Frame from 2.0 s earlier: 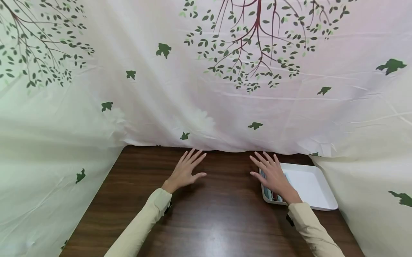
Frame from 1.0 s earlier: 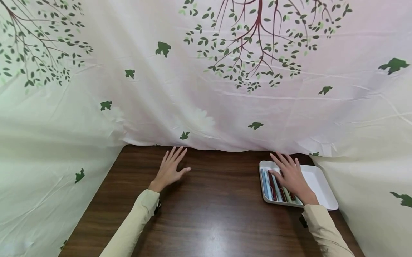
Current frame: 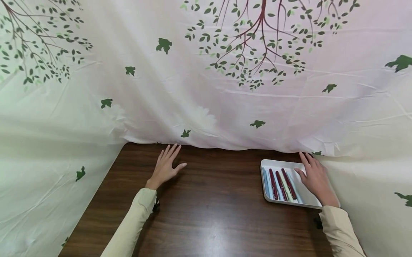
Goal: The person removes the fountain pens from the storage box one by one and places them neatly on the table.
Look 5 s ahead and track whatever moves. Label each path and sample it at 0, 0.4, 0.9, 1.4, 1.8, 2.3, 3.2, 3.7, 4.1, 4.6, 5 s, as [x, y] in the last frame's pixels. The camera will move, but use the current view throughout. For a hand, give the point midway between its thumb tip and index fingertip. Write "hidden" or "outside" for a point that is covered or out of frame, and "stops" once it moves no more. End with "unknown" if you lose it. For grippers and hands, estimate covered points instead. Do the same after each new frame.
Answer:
white storage tray: [298, 184] [298, 184] [298, 184] [298, 184] [295, 185] [290, 183] [278, 178] [273, 177] [270, 176] stops
left hand: [184, 156] [188, 156] [196, 156] [205, 157] [207, 158] [211, 161] [217, 162] unknown
right hand: [304, 162] [311, 163] [318, 169] [331, 178] [333, 184] [328, 181] [316, 178] [309, 176] [306, 174] stops

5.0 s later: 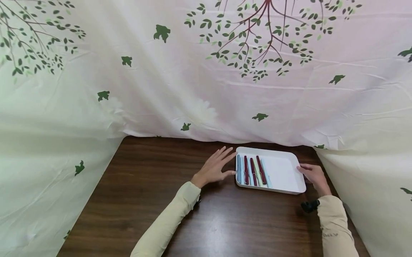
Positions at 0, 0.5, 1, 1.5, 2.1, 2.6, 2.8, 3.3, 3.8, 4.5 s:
light blue fountain pen: [243, 170] [243, 170] hidden hidden [243, 168] [246, 168] [246, 168] [248, 164] [245, 160] [231, 158]
left hand: [239, 164] [248, 169] [255, 174] [256, 176] [250, 174] [251, 174] [253, 171] [252, 164] [251, 160] [235, 156]

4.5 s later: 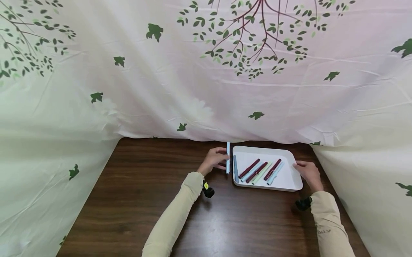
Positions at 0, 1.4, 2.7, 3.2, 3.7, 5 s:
light blue fountain pen: [228, 158] [211, 161] stops
left hand: [232, 155] [214, 157] [243, 153] [257, 160] [254, 169] [255, 162]

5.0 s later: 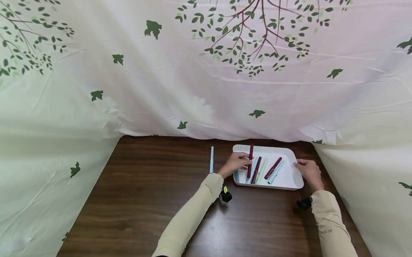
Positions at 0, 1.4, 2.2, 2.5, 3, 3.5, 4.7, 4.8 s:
dark red fountain pen: [250, 161] [220, 154] [206, 159] stops
left hand: [256, 161] [225, 153] [209, 158] [210, 159] [208, 156] [206, 151] [244, 150] [248, 153]

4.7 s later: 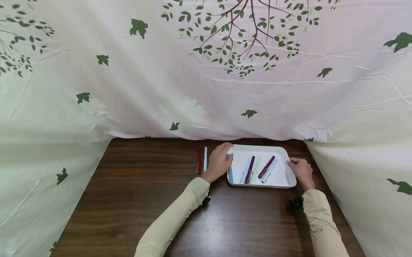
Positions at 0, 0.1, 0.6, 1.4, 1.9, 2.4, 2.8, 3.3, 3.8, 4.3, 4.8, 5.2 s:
light blue fountain pen: [245, 170] [245, 170] [245, 169] [244, 167] [243, 167] [244, 171] [239, 162] [228, 162] [212, 158] [197, 158] [191, 159] [193, 160]
left hand: [237, 150] [241, 153] [255, 166] [249, 176] [250, 171] [250, 170] [244, 161] [233, 160] [215, 156] [201, 155] [194, 158] [196, 158]

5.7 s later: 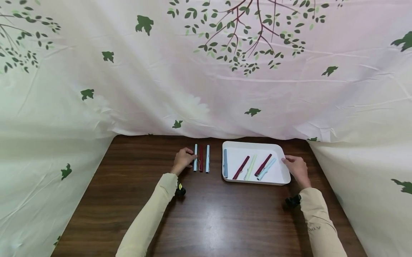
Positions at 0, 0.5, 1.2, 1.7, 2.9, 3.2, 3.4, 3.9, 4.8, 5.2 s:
dark red fountain pen: [241, 168] [241, 168] [241, 168] [241, 168] [237, 165] [239, 168] [241, 166] [239, 162] [227, 157] [214, 155]
left hand: [197, 155] [209, 147] [229, 153] [247, 163] [243, 168] [243, 168] [245, 166] [244, 161] [231, 155] [218, 152]

